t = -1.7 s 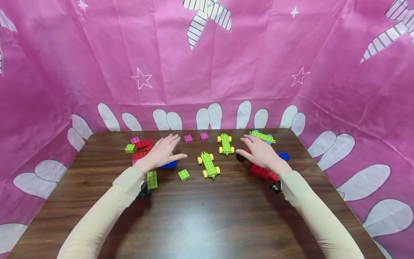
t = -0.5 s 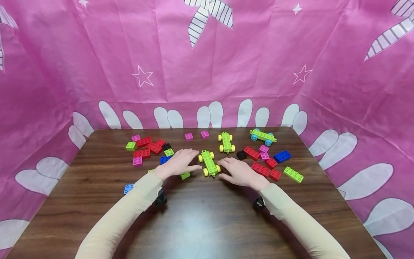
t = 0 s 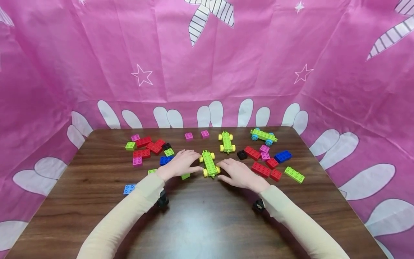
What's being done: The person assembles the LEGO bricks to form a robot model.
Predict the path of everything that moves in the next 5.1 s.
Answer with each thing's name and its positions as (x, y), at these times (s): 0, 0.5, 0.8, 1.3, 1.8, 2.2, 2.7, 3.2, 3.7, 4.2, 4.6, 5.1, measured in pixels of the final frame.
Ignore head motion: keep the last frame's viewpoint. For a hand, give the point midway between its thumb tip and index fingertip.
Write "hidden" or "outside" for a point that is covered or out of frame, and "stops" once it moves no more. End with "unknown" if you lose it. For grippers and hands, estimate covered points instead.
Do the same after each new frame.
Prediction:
lime green car base with yellow wheels: (210, 163) (210, 167) (211, 168) (211, 169) (211, 172) stops
small pink square brick: (205, 133) (205, 133) (205, 133) (205, 133) (205, 133) (205, 133) (205, 133) (205, 133) (205, 133) (207, 134) (205, 140) (201, 147)
left hand: (205, 164) (208, 168) (208, 169) (208, 171) (208, 174) (209, 174) (206, 162) (200, 144) (207, 141) (210, 140) (207, 146) (203, 153)
right hand: (221, 173) (222, 176) (222, 177) (222, 179) (222, 182) stops

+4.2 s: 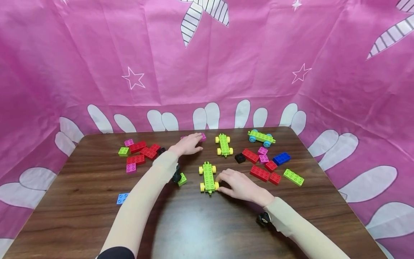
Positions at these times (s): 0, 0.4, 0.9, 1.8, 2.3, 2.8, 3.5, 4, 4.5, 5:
small pink square brick: (203, 137) (201, 143) (197, 152) (191, 159) (192, 159) (191, 160) (190, 160) (190, 161) (193, 163) (197, 165)
left hand: (207, 143) (204, 149) (199, 157) (194, 163) (195, 161) (194, 161) (193, 162) (193, 163) (195, 165) (200, 167)

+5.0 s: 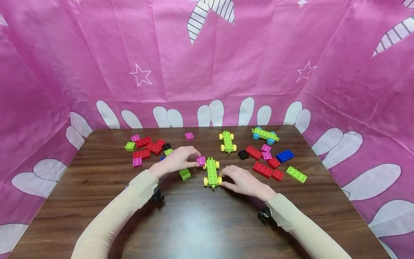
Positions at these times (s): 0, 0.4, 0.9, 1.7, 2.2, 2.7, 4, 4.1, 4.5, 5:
small pink square brick: (201, 160) (203, 162) (207, 163) (210, 164) stops
left hand: (204, 163) (206, 163) (209, 164) (213, 166) stops

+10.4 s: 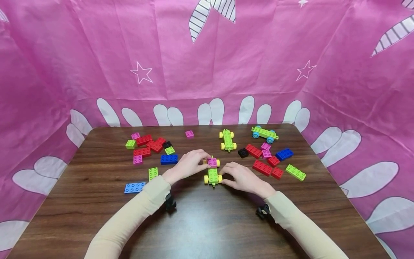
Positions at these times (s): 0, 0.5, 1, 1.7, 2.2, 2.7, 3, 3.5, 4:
left hand: (215, 164) (215, 164) (207, 162) (173, 163) (160, 175) stops

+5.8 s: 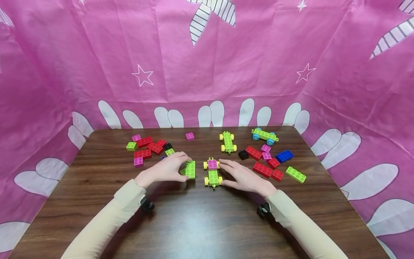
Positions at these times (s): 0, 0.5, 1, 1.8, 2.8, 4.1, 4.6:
lime green rectangular brick: (190, 170) (196, 167) (201, 165) (205, 164) (210, 164) stops
left hand: (194, 172) (200, 169) (204, 167) (209, 166) (214, 165) stops

